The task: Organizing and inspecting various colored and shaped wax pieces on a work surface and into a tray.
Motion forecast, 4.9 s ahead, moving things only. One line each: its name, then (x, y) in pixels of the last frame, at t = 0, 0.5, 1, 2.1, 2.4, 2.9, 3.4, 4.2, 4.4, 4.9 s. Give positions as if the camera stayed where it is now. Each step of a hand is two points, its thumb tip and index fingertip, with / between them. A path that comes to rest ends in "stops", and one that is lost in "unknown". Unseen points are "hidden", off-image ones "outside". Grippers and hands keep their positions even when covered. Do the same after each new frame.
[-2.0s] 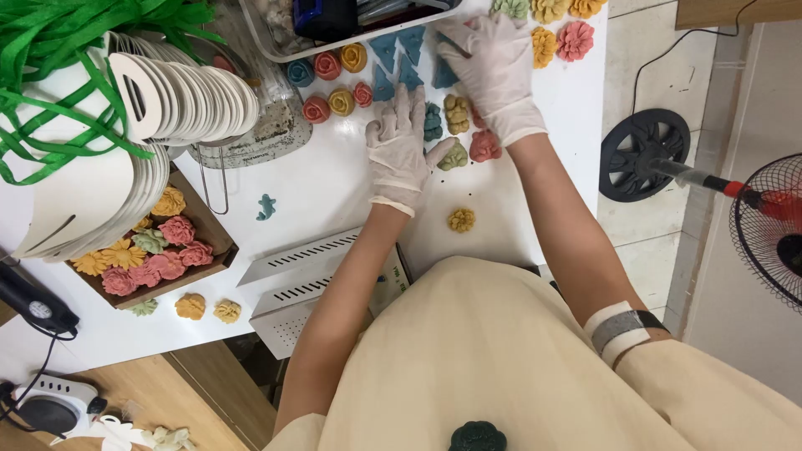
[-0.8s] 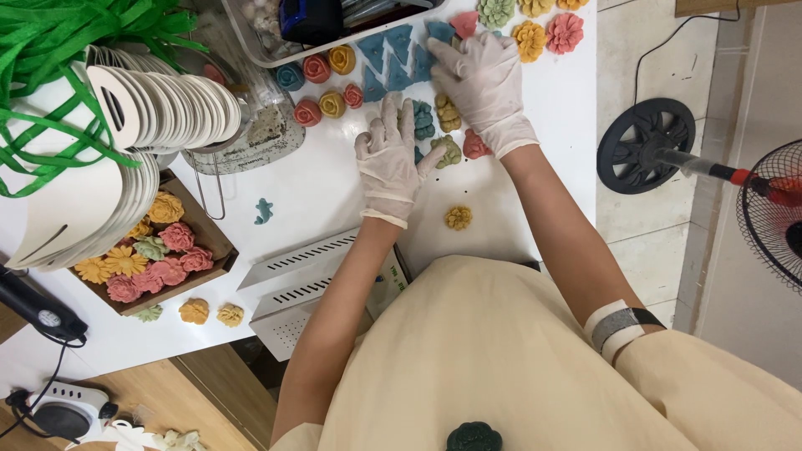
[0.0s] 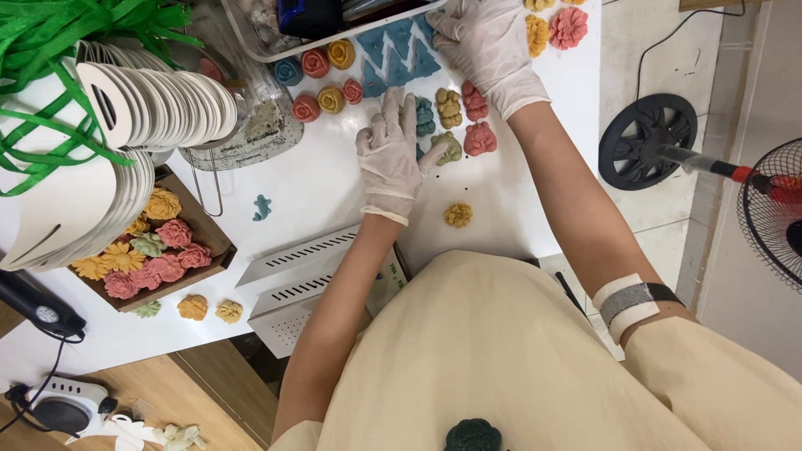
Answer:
pink wax tree: (465, 15) (465, 15) (465, 15) (465, 15) (459, 24) (454, 24) (448, 30) stops
blue wax flower: hidden hidden (489, 48) (477, 62) stops
green wax flower: outside outside outside outside outside (492, 4) (489, 11) (489, 11) (487, 9) (482, 15)
left hand: (446, 146)/(406, 94) (447, 145)/(407, 94) (450, 143)/(411, 92) (478, 133)/(452, 78) (479, 134)/(452, 79) (482, 135)/(452, 81) (486, 142)/(457, 89) stops
right hand: (433, 31)/(440, 26) (431, 30)/(442, 38) (480, 62)/(481, 35) (468, 37)/(469, 13) (462, 39)/(463, 15) (463, 31)/(463, 9) (499, 78)/(496, 41) (521, 20)/outside (509, 20)/outside (495, 33)/outside

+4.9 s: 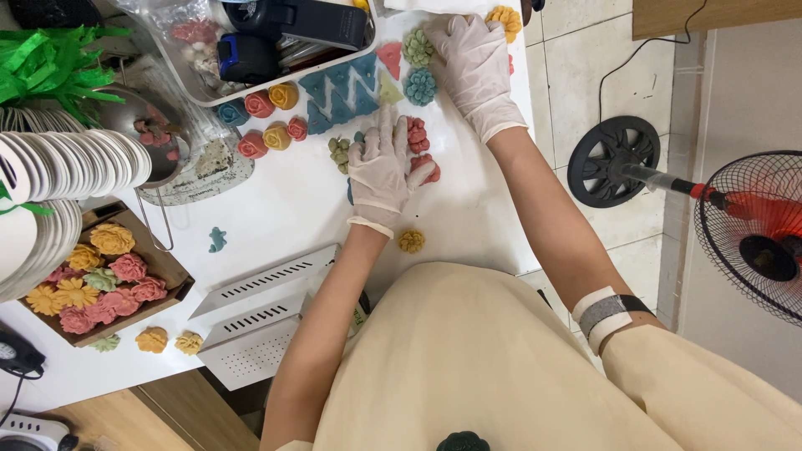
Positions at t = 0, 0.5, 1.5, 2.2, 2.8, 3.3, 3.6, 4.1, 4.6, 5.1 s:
small yellow wax flower: (411, 241) (411, 241) (411, 241) (411, 241) (411, 241) (411, 241) (411, 241) (411, 241) (409, 227) (510, 98)
pale yellow wax flower: (460, 30) (460, 30) (460, 30) (457, 46) (460, 38) stops
pink wax flower: (509, 64) (499, 72) (484, 86) (489, 80) (492, 75) (492, 75) (493, 71) stops
left hand: (431, 167)/(400, 117) (442, 168)/(414, 117) (454, 168)/(429, 119) (455, 167)/(430, 117) (458, 170)/(434, 117) (457, 170)/(433, 118) (458, 172)/(433, 120) (449, 203)/(420, 153) (386, 248)/(351, 215) (439, 252)/(408, 222)
right hand: (432, 64)/(429, 26) (451, 58)/(451, 30) (464, 88)/(474, 59) (462, 68)/(468, 32) (510, 46)/(520, 19) (517, 37)/(526, 14) (506, 77)/(510, 60) (515, 75)/(518, 59) (418, 244)/(403, 212) (503, 106)/(514, 84)

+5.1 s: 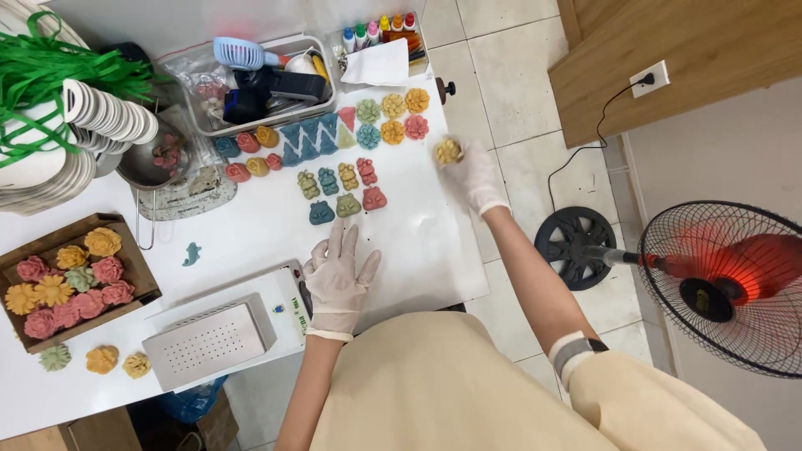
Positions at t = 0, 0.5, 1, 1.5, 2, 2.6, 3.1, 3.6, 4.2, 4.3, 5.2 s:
small yellow wax flower: (447, 153) (447, 129) (449, 132) (454, 130) (456, 129) (454, 123) (453, 123) (457, 121) (456, 121) (456, 121) (446, 118)
left hand: (377, 256)/(352, 229) (381, 263)/(353, 234) (392, 259)/(364, 227) (397, 178)/(421, 176) (393, 153)/(416, 160) (395, 147)/(416, 156) (399, 147)/(421, 154) (399, 144)/(421, 151) (402, 147)/(422, 153) (404, 148)/(419, 156) (413, 165)/(433, 167)
right hand: (437, 154)/(446, 141) (444, 140)/(449, 109) (446, 154)/(461, 106) (436, 154)/(464, 119) (438, 148)/(463, 115) (441, 140)/(461, 105) (442, 143)/(462, 105) (443, 144)/(465, 104) (442, 141)/(463, 107) (443, 141)/(461, 109) (432, 144)/(443, 77)

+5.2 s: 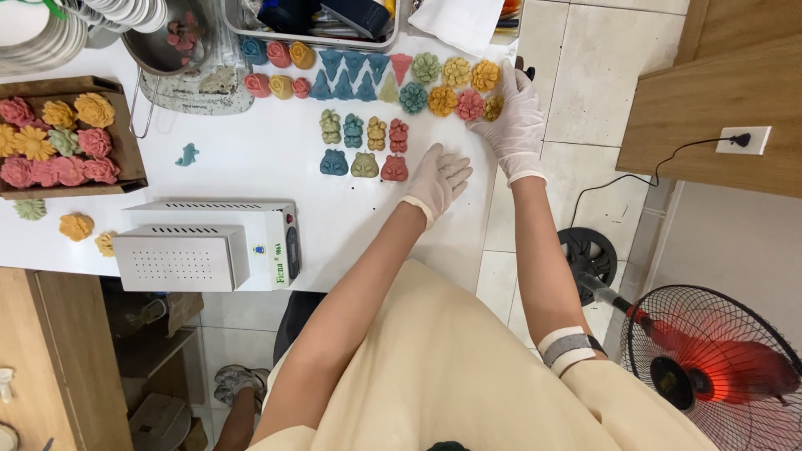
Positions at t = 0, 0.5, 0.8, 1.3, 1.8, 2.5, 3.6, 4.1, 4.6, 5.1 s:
small yellow wax flower: (494, 108) (485, 118) (484, 119) (483, 117) (494, 109) (511, 98) stops
green wax bear: (330, 125) (330, 125) (330, 125) (330, 125) (330, 125) (330, 125) (330, 125) (330, 110) stops
blue wax bear: (353, 130) (353, 130) (353, 130) (353, 130) (353, 130) (353, 130) (353, 130) (352, 113) stops
left hand: (438, 145)/(458, 154) (446, 126)/(417, 71) (446, 126)/(423, 75) (443, 130)/(423, 76) (370, 236)/(344, 195) (302, 276)/(285, 262) (339, 147)/(306, 97) (338, 133)/(321, 101) (336, 130)/(320, 92) (335, 130)/(318, 94)
right hand: (467, 131)/(509, 59) (457, 147)/(484, 76) (461, 148)/(485, 80) (460, 146)/(488, 73) (451, 128)/(475, 70) (401, 170)/(442, 136) (383, 162)/(414, 110) (354, 133)/(358, 99) stops

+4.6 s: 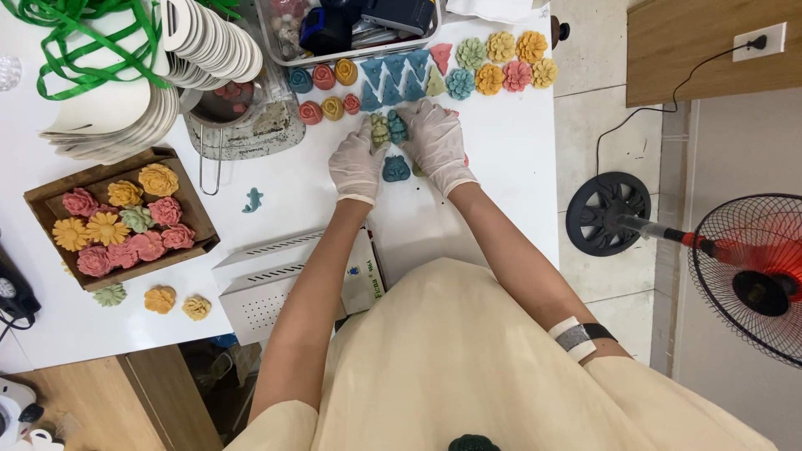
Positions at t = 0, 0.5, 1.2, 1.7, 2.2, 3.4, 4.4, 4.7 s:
left hand: (387, 146)/(365, 116) (387, 146)/(363, 118) (386, 148)/(359, 120) (386, 147)/(359, 119) (385, 150)/(359, 123) (408, 179)/(387, 154) (394, 169)/(394, 152) (403, 179)/(397, 151)
right hand: (401, 143)/(402, 110) (406, 144)/(405, 109) (441, 141)/(436, 114) (427, 135)/(426, 104) (461, 143)/(472, 113) (447, 181)/(452, 142) (430, 168)/(438, 146) (450, 173)/(460, 134)

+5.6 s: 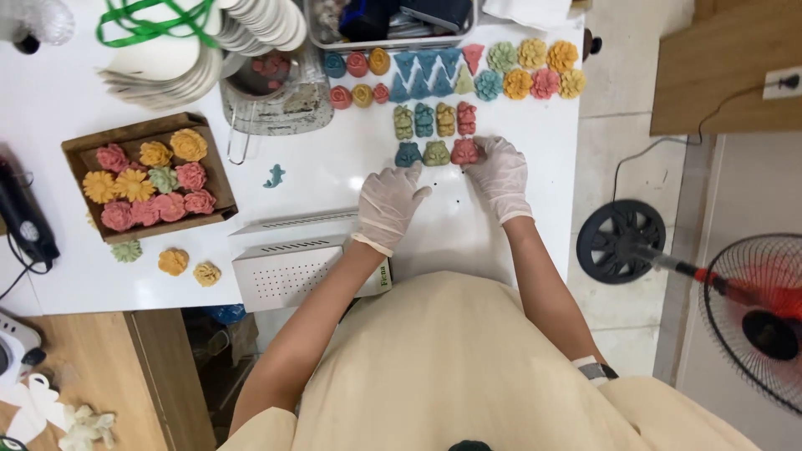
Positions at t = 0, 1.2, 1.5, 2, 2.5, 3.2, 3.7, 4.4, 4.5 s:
yellow wax daisy: (99, 185) (84, 172) (76, 172) (45, 227) (420, 175) (460, 119) (460, 120) (475, 115) (475, 115)
red wax owl: (465, 152) (439, 155) stops
left hand: (428, 192)/(416, 163) (104, 186)/(63, 161) (96, 188)/(61, 168) (78, 245)/(29, 200) (346, 257)/(329, 204) (406, 260)/(384, 212) (409, 254)/(387, 211) (376, 253)/(349, 218) (341, 251)/(317, 219)
right hand: (462, 164)/(473, 141) (216, 250)/(213, 233) (248, 260)/(255, 246) (217, 261)/(231, 226) (422, 189)/(429, 175) (463, 124)/(474, 111) (465, 128)/(476, 110) (488, 117)/(503, 106) (491, 122)/(509, 109)

